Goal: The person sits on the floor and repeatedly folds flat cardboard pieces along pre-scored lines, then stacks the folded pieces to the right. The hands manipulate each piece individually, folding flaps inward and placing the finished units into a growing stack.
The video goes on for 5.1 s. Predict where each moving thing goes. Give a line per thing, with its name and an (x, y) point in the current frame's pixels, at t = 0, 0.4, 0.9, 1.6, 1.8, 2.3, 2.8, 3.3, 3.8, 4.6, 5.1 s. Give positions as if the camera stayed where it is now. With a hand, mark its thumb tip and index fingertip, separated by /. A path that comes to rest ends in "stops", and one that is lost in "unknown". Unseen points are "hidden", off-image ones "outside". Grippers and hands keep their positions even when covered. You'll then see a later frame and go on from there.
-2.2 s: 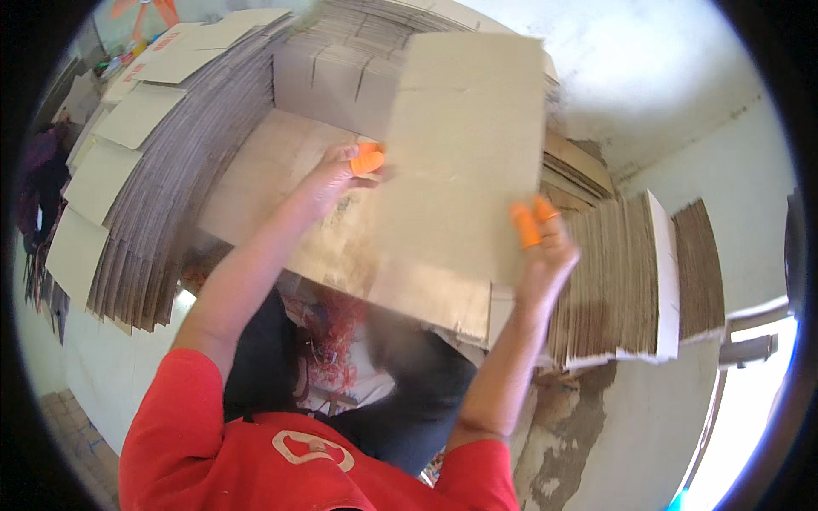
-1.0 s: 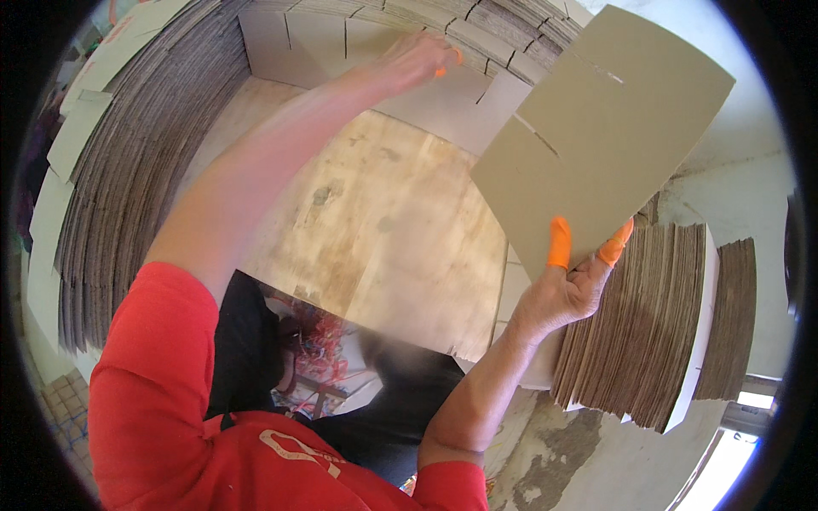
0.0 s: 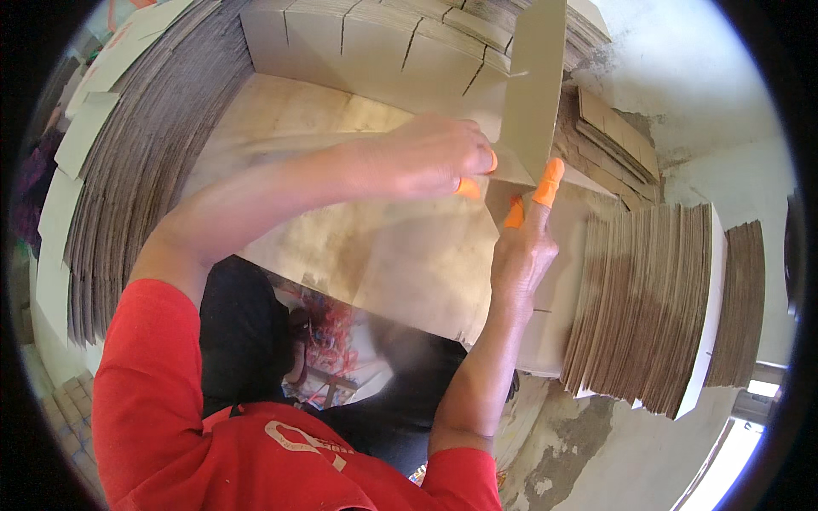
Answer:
short two-slot cardboard divider: (528, 121) (555, 104) (537, 101) (546, 128) (535, 154) (514, 296) (492, 280) (457, 307) (491, 282) (481, 290) (481, 290)
long slotted cardboard strip: (396, 166) (407, 167) (398, 180) (391, 221) (390, 231) (397, 332) (307, 303) (313, 293) (336, 277) (349, 294) (323, 309)
long slotted cardboard strip: (377, 61) (377, 61) (380, 61) (394, 71) (387, 72) (412, 171) (332, 162) (317, 205) (333, 207) (331, 195) (331, 195)
short two-slot cardboard divider: (709, 307) (709, 307) (709, 307) (709, 307) (709, 307) (709, 307) (709, 307) (709, 307) (709, 307) (707, 297) (758, 216)
left hand: (459, 185)/(477, 162) (431, 57)/(442, 26) (431, 50)/(443, 43) (454, 57)/(471, 53) (471, 73)/(483, 67) (432, 148)/(439, 127) (441, 152)/(450, 145) (404, 197)/(418, 169) (342, 236)/(350, 220) (318, 258)/(325, 238) (324, 274)/(331, 234)
right hand: (520, 218)/(558, 167) (526, 209)/(578, 180) (511, 214)/(560, 183) (529, 238)/(571, 200) (527, 264)/(555, 208) (501, 346)/(530, 282) (479, 340)/(519, 287) (490, 347)/(497, 315) (513, 324)/(530, 283) (677, 341)/(685, 355) (724, 357)/(759, 321)

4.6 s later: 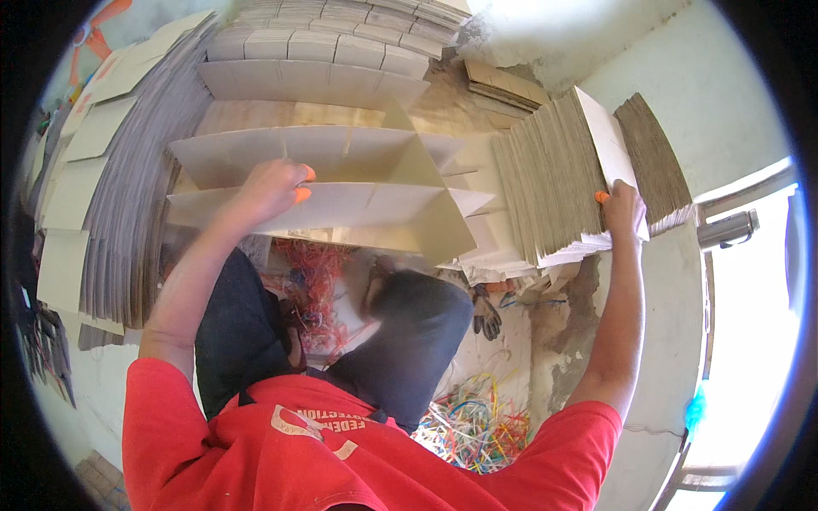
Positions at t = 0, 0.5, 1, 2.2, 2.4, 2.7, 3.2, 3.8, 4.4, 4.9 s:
long slotted cardboard strip: (332, 207) (321, 213) (286, 206) (308, 204) (314, 204) (321, 200) (309, 203) (274, 210) (275, 213) (291, 207)
short two-slot cardboard divider: (610, 153) (584, 59) (421, 136) (366, 170) stops
short two-slot cardboard divider: hidden hidden (601, 158) (601, 158) (601, 158) (609, 148) (577, 84) (307, 130) (299, 153) (301, 168)
left hand: (304, 194)/(306, 179) (311, 199)/(312, 171) (328, 192)/(328, 185) (331, 190)/(332, 181) (328, 195)/(330, 170) (303, 195)/(305, 169) (284, 194)/(282, 171) (289, 184)/(288, 179) (290, 179)/(292, 172) (292, 175)/(292, 169)
right hand: (600, 191)/(614, 199) (612, 143)/(617, 105) (482, 184)/(487, 121) (402, 229)/(391, 183) (490, 172)/(514, 130) (608, 197)/(632, 192) (608, 151)/(615, 124) (398, 134)/(408, 86) (355, 160)/(351, 122) (331, 183)/(323, 151)

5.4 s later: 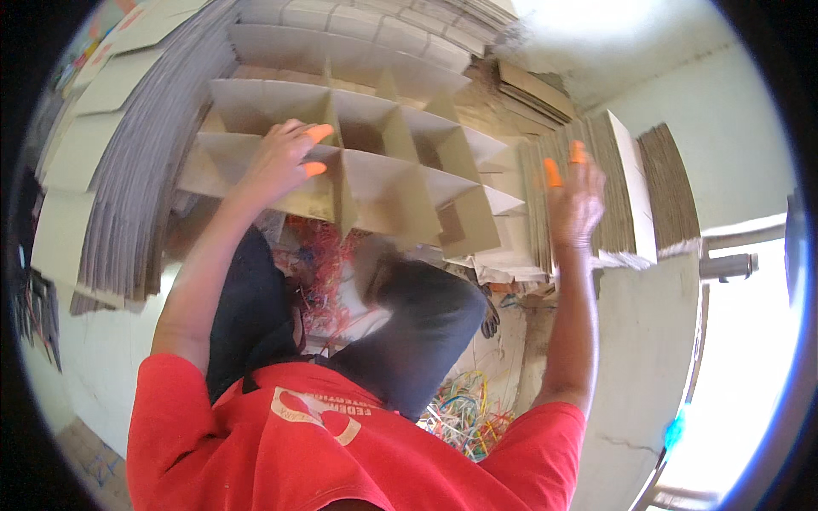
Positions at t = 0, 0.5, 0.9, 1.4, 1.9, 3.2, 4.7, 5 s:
short two-slot cardboard divider: (461, 169) (461, 169) (461, 169) (461, 169) (461, 169) (408, 137) hidden hidden
long slotted cardboard strip: (351, 179) (348, 175) (347, 179) (294, 173) (269, 178) (316, 160) hidden hidden
long slotted cardboard strip: (351, 119) (351, 119) (351, 119) (351, 119) (351, 119) (315, 106) hidden hidden
short two-slot cardboard divider: (405, 156) (405, 156) (405, 156) (405, 156) (405, 156) (379, 151) hidden hidden
short two-slot cardboard divider: (633, 179) (634, 177) (651, 141) (310, 84) (258, 101) (268, 136) hidden hidden
left hand: (320, 166)/(329, 129) (287, 152)/(297, 116) (263, 151)/(264, 115) (252, 144)/(253, 134) (259, 141)/(259, 133) (277, 126)/(302, 71) (232, 134)/(231, 108) (262, 159)/(254, 147)
right hand: (550, 167)/(579, 145) (639, 218)/(643, 225) (657, 196)/(662, 188) (421, 104)/(435, 47) (343, 104)/(350, 54) (413, 139)/(432, 127) (612, 202)/(626, 216) (626, 205)/(635, 212)

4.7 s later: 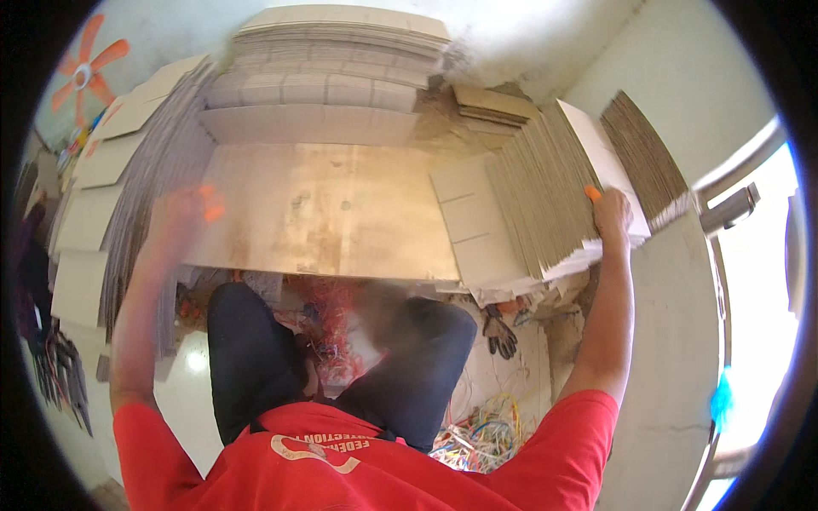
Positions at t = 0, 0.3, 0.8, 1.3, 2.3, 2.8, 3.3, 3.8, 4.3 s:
short two-slot cardboard divider: (601, 160) (596, 148) (618, 143) (443, 97) (444, 100) (432, 100) (427, 102) (425, 106) (413, 111)
long slotted cardboard strip: (307, 125) (307, 125) (307, 125) (302, 128) (318, 121) (305, 129) (303, 156) (301, 157) (338, 182)
left hand: (213, 210)/(207, 189) (243, 228)/(235, 219) (259, 214)/(255, 199) (337, 128)/(336, 104) (348, 101)/(351, 95) (343, 112)/(349, 108) (353, 133)/(357, 134) (356, 138)/(355, 140) (391, 160)/(390, 155)
right hand: (585, 190)/(606, 198) (600, 187)/(612, 191) (639, 173)/(642, 170) (460, 144)/(490, 116) (464, 148)/(489, 120) (448, 143)/(475, 116) (441, 145)/(463, 111) (443, 150)/(460, 117) (431, 156)/(435, 122)

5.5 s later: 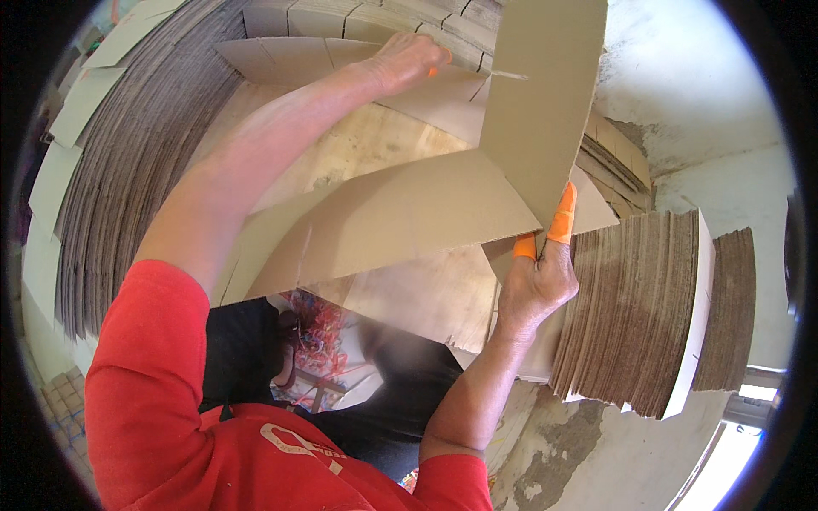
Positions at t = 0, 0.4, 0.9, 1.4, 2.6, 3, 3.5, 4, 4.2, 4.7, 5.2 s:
short two-slot cardboard divider: (539, 121) (520, 141) (518, 148) (543, 163) (539, 186) (539, 244) (475, 265) (480, 271) stops
long slotted cardboard strip: (403, 211) (392, 223) (391, 226) (400, 226) (383, 238) (354, 268) (311, 273) (286, 318) stops
long slotted cardboard strip: (396, 79) (400, 81) (399, 94) (419, 154) (400, 151) (380, 178) (342, 179) (334, 164) stops
left hand: (426, 64)/(433, 64) (456, 84)/(466, 81) (456, 108)/(469, 105) (431, 53)/(436, 24) (419, 47)/(435, 20) (243, 305)/(251, 225) (220, 261)/(215, 222) (132, 401)/(151, 334) (108, 397)/(140, 356) (124, 425)/(143, 401) (178, 416)/(203, 396)
right hand: (533, 233)/(567, 186) (520, 235)/(556, 187) (520, 245)/(555, 190) (535, 253)/(569, 203) (539, 267)/(576, 212) (545, 314)/(586, 255) (507, 312)/(529, 268) (273, 473)/(185, 324) (216, 482)/(147, 338) (183, 509)/(116, 370) (207, 471)/(154, 423)

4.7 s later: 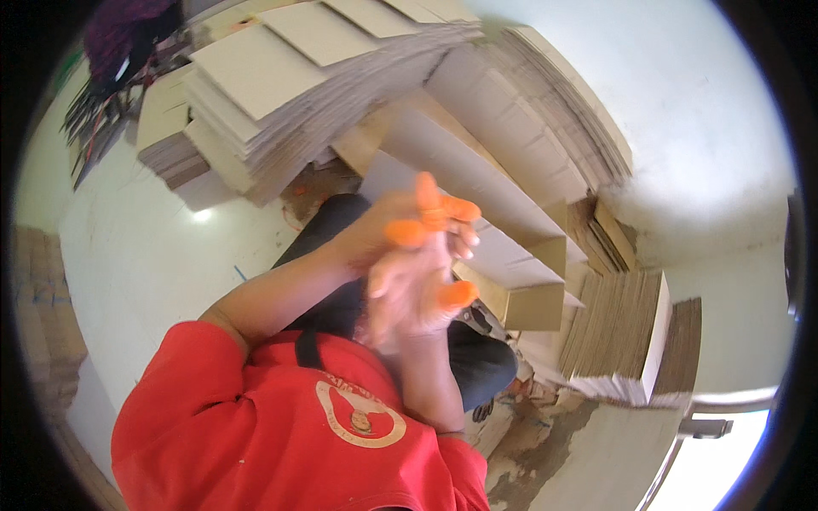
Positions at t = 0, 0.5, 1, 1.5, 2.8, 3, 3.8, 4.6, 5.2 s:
short two-slot cardboard divider: (546, 266) (546, 266) (546, 266) (549, 261) (546, 310) stops
long slotted cardboard strip: (479, 243) (479, 243) (479, 243) (470, 232) (478, 231) (474, 229) (459, 223) stops
short two-slot cardboard divider: (658, 332) (658, 332) (658, 332) (658, 332) (658, 333) (660, 325) (578, 225) (572, 223) (541, 226)
left hand: (416, 226)/(457, 216) (404, 262)/(446, 249) (393, 203)/(410, 171) (387, 168)/(395, 158) (409, 160)/(424, 143) (387, 176)/(402, 155) (484, 233)/(491, 225) (491, 225)/(492, 224) (491, 224)/(494, 223)
right hand: (490, 290)/(416, 190) (446, 299)/(437, 240) (575, 304)/(587, 295) (563, 286)/(565, 276) (651, 366)/(653, 359) (651, 363)/(658, 350) (610, 289)/(630, 253) (608, 281)/(624, 244) (570, 274)/(581, 238)

